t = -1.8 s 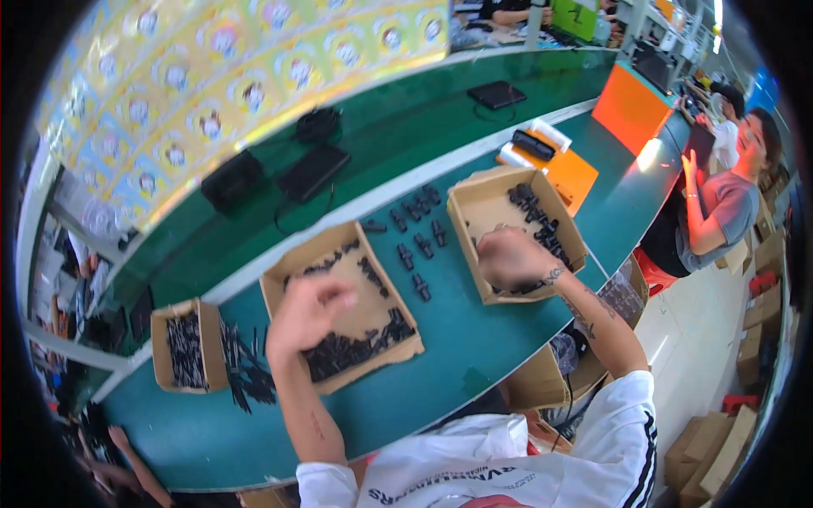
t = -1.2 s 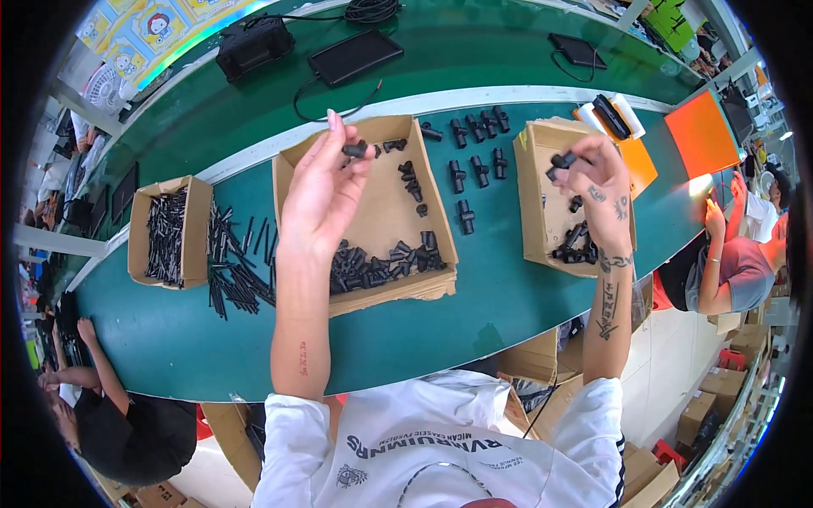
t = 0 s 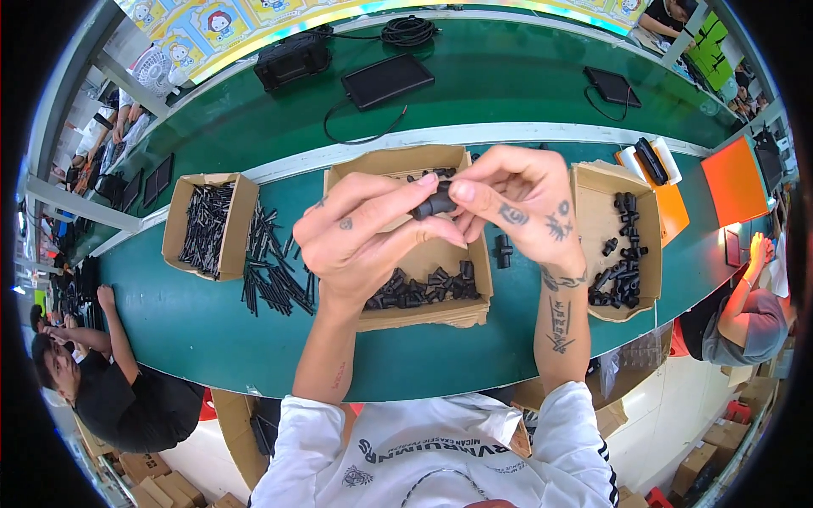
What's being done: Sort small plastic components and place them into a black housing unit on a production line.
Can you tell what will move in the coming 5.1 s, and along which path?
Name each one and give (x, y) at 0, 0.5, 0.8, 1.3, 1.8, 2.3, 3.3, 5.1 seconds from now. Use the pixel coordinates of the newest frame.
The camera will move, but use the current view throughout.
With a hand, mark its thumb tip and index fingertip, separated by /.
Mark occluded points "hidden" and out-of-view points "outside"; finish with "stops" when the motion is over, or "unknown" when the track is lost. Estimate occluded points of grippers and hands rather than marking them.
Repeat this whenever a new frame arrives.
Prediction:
black T-shaped plastic connector: (441, 199) (429, 176) (431, 172) (432, 169) (431, 160) (388, 154) (428, 158) (417, 212)
small black plastic plug: (420, 210) (399, 180) (402, 181) (403, 170) (404, 164) (360, 159) (397, 171) hidden
small black plastic plug: hidden hidden hidden hidden hidden (403, 198) (465, 139) hidden
left hand: (443, 227)/(427, 175) (418, 189)/(407, 146) (407, 190)/(400, 156) (418, 185)/(408, 145) (414, 179)/(409, 144) (369, 166)/(364, 142) (407, 181)/(399, 148) (404, 157)/(432, 182)
right hand: (461, 187)/(457, 177) (451, 198)/(443, 164) (452, 183)/(445, 159) (452, 180)/(449, 153) (452, 171)/(448, 150) (413, 202)/(407, 195) (472, 156)/(484, 138) (425, 246)/(413, 207)

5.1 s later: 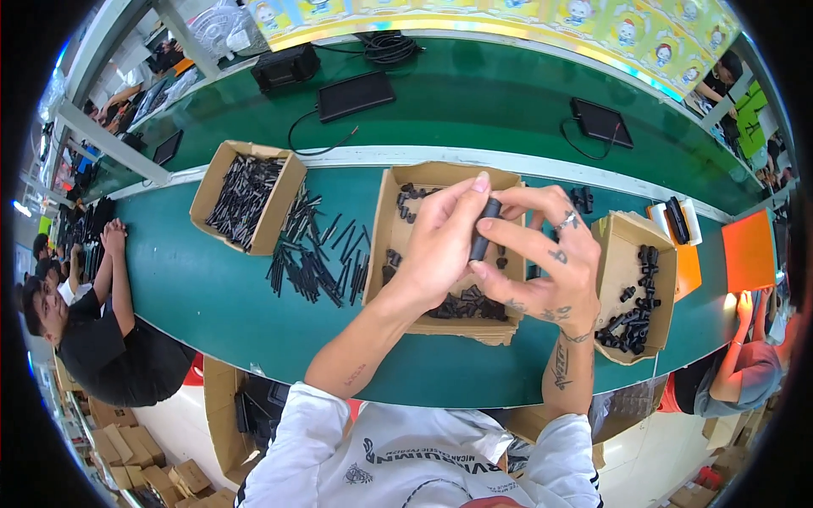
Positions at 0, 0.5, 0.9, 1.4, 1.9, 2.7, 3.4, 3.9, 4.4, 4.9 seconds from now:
black T-shaped plastic connector: (484, 230) (505, 239) (600, 257) (559, 283) (555, 288) (558, 282) stops
small black plastic plug: hidden hidden hidden hidden hidden hidden (459, 283) (495, 222) (490, 207) hidden
left hand: (482, 176)/(500, 205) (501, 186)/(525, 213) (522, 231)/(512, 229) (455, 312)/(465, 295) (462, 304)/(477, 292) (462, 306)/(474, 293) (456, 296)/(463, 289) (501, 231)/(504, 227) (489, 194)/(507, 198) (495, 251)/(491, 249)
right hand: (482, 262)/(488, 225) (508, 269)/(511, 228) (594, 278)/(611, 247) (565, 299)/(570, 275) (559, 301)/(559, 275) (573, 298)/(582, 275) (605, 297)/(611, 279) (598, 291)/(605, 279) (602, 296)/(602, 277) (599, 237)/(600, 221)

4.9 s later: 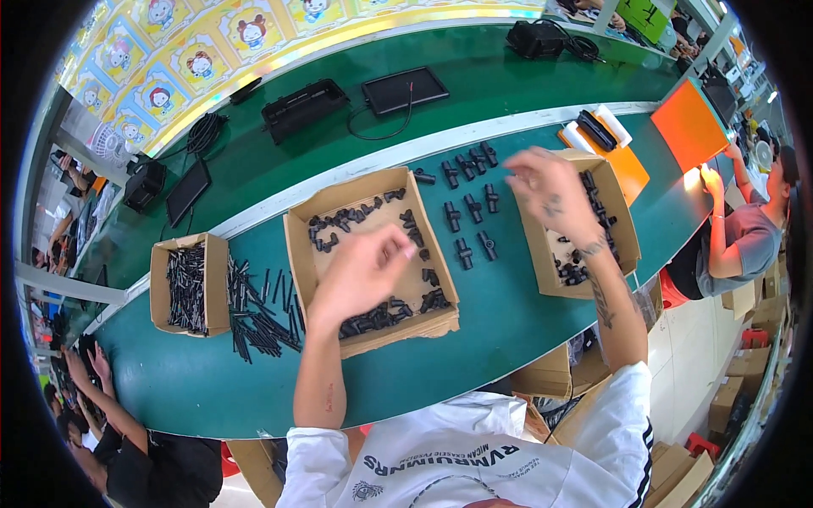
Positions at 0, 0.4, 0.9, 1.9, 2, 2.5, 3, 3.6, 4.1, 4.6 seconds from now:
black T-shaped plastic connector: (488, 245) (488, 245) (488, 245) (488, 245) (486, 246) (494, 252) (495, 344) (491, 367) (505, 376) (520, 339)
black plastic housing unit: (305, 109) (294, 112) (344, 159) (453, 378) (453, 377) (460, 369) (444, 368) (444, 368) (444, 368) (451, 356)
left hand: (403, 251)/(400, 250) (404, 313)/(418, 302) (407, 295)/(390, 235) (422, 408)/(449, 372) (423, 409)/(449, 373) (434, 399)/(459, 365) (463, 312)/(490, 316) (466, 330)/(491, 344) (484, 340)/(499, 355) (495, 367)/(488, 325)
right hand: (509, 187)/(504, 171) (310, 113)/(306, 108) (396, 198)/(388, 178) (519, 276)/(520, 265) (505, 256)/(503, 242) (499, 265)/(497, 243) (504, 367)/(505, 335) (502, 385)/(501, 364) (519, 387)/(515, 367) (537, 355)/(526, 334)

